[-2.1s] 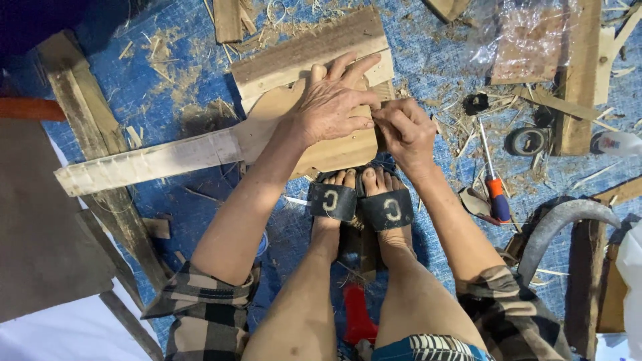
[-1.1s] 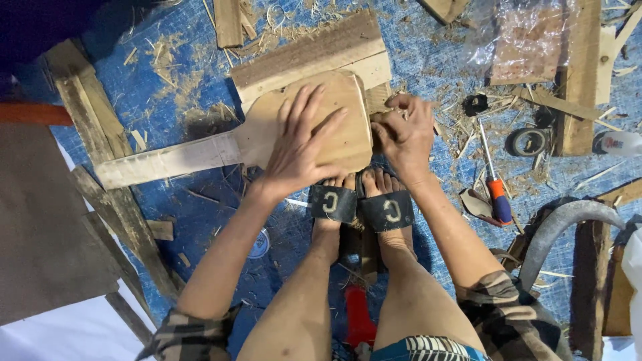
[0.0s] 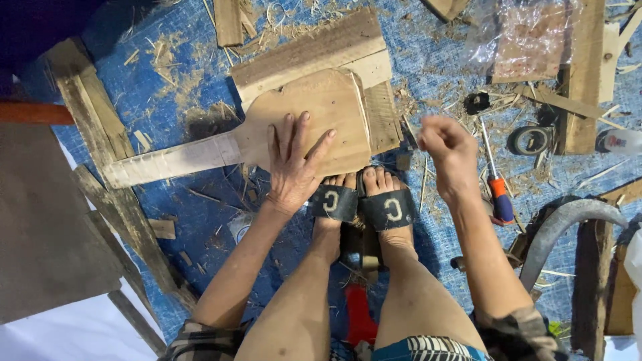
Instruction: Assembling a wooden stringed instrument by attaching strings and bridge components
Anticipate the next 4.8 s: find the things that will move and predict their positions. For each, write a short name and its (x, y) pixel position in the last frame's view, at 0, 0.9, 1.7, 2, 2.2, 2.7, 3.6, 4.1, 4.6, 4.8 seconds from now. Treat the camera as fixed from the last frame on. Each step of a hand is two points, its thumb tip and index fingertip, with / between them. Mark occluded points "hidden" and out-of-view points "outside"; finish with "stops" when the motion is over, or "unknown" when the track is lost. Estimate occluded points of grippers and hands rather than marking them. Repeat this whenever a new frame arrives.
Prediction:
small handmade wooden guitar: (266, 135) (255, 120) (255, 123) (260, 124) (258, 127) (248, 127) (283, 106) (282, 121) stops
small thin wooden stick: hidden hidden hidden hidden hidden (441, 105) (466, 97) (434, 121) (424, 136) (425, 139)
left hand: (321, 152)/(336, 132) (302, 138)/(305, 102) (300, 141)/(305, 104) (304, 149)/(316, 122) (308, 151)/(318, 124) (289, 140)/(290, 109) (310, 52)/(313, 45) (367, 60)/(364, 13) (394, 146)/(403, 163) (390, 153)/(407, 175)
right hand: (425, 131)/(424, 126) (453, 164)/(458, 160) (451, 163)/(458, 151) (457, 171)/(455, 169) (443, 155)/(447, 158) (439, 116)/(440, 119) (458, 121)/(457, 109) (438, 137)/(453, 115) (433, 152)/(444, 123) (431, 160)/(425, 149)

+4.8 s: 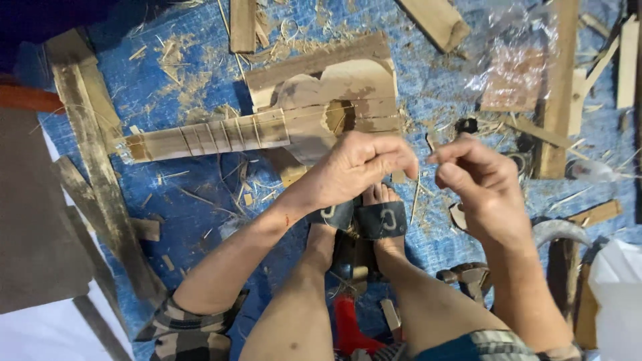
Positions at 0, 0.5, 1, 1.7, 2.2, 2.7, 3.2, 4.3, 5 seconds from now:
small thin wooden stick: (432, 146) (416, 131) (399, 114) (396, 113) (395, 126) (395, 126) (394, 125) hidden hidden
thin clear nylon string: (423, 160) (389, 128) (387, 115) (387, 120) (366, 118) (365, 125) (362, 130) (353, 126) (353, 125)
left hand: (412, 150)/(424, 171) (376, 130)/(380, 145) (372, 114)/(377, 120) (379, 121)/(380, 130) (336, 122)/(340, 132) (328, 126)/(340, 131) (329, 130)/(331, 133) (327, 126)/(330, 130) (323, 118)/(328, 124)
right hand: (437, 165)/(432, 155) (417, 144)/(414, 144) (395, 118)/(394, 118) (390, 119)/(395, 111) (394, 125)/(396, 116) (396, 130)/(396, 125) (389, 136)/(394, 129) (390, 111)/(393, 123) (390, 118)/(394, 113)

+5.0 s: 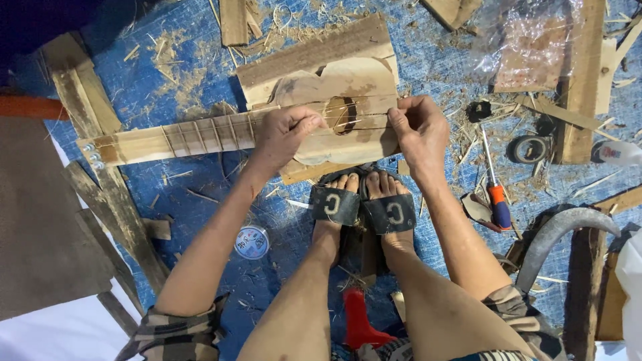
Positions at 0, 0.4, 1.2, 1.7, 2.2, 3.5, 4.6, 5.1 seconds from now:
small thin wooden stick: hidden hidden (399, 113) (403, 111) (391, 196) (385, 168) (403, 119) (398, 117)
thin clear nylon string: (353, 120) (349, 119) (390, 123) (367, 138) (325, 173) (393, 179) (390, 120) (387, 114)
left hand: (319, 116)/(325, 121) (309, 127)/(315, 132) (373, 128)/(390, 133) (330, 159)/(343, 155) (245, 158)/(263, 158) (386, 183)/(396, 157) (376, 116)/(379, 122) (376, 112)/(380, 116)
right hand: (393, 109)/(398, 104) (393, 111)/(396, 102) (396, 117)/(400, 92) (413, 124)/(415, 94) (395, 176)/(388, 182) (405, 177)/(420, 168) (398, 130)/(400, 133) (397, 123)/(397, 119)

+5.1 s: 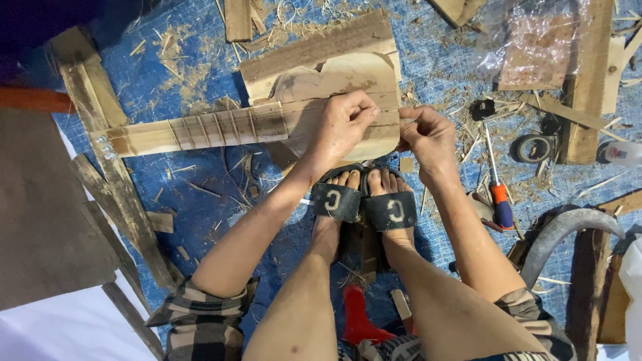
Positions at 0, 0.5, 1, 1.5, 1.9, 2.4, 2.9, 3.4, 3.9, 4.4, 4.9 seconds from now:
small handmade wooden guitar: (288, 119) (288, 119) (288, 119) (288, 119) (288, 119) (273, 123) stops
thin clear nylon string: (388, 110) (378, 118) (384, 113) (382, 112) (378, 112) (358, 108) (347, 108) (335, 107) (324, 107) (324, 114) (327, 114)
left hand: (377, 109)/(381, 112) (355, 114)/(361, 119) (369, 106)/(375, 113) (371, 96)/(370, 105) (357, 107)/(361, 112) (338, 106)/(341, 110) (325, 108)/(326, 112) (362, 128)/(359, 135) (278, 113)/(279, 120) (278, 116)/(277, 122) (285, 121)/(275, 127)
right hand: (398, 120)/(399, 116) (401, 122)/(401, 114) (398, 123)/(398, 111) (394, 128)/(397, 111) (394, 114)/(397, 103) (363, 121)/(369, 114) (377, 115)/(383, 110) (373, 106)/(374, 107) (374, 109)/(377, 109) (370, 111)/(374, 109) (369, 111)/(371, 111)

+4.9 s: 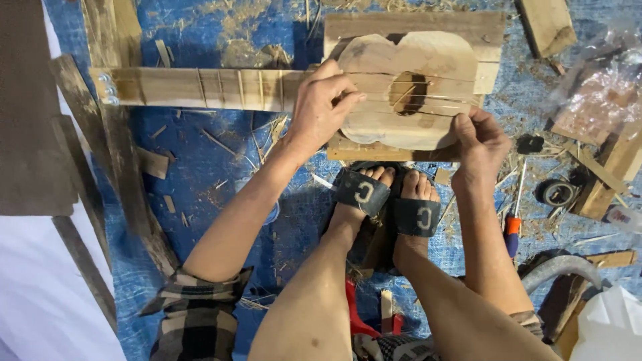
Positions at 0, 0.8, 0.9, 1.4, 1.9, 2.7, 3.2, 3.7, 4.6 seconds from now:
small handmade wooden guitar: (336, 92) (333, 89) (334, 89) (346, 92) (351, 92) (352, 94) (346, 92) stops
thin clear nylon string: (413, 105) (405, 109) (405, 102) (400, 104) (393, 103) (324, 125) (305, 106) (303, 104) (298, 114)
left hand: (365, 98)/(353, 101) (359, 101)/(344, 110) (353, 93)/(341, 100) (337, 93)/(320, 100) (317, 82)/(308, 101) (148, 140)/(139, 155) (136, 86)/(125, 97) (120, 81)/(118, 91) (123, 104)/(109, 115)

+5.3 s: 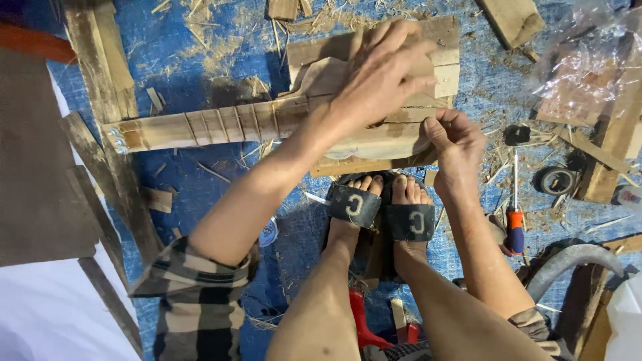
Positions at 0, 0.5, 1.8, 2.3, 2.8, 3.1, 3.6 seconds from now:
left hand: (434, 83)/(433, 46) (418, 98)/(429, 101) (422, 83)/(422, 62) (407, 154)/(409, 154) (424, 159)/(403, 122) (397, 168)/(414, 151) (393, 197)/(371, 163)
right hand: (427, 119)/(427, 120) (425, 123)/(424, 122) (443, 110)/(424, 124) (445, 111)/(425, 115) (450, 109)/(426, 113) (443, 116)/(422, 126) (435, 117)/(419, 120)

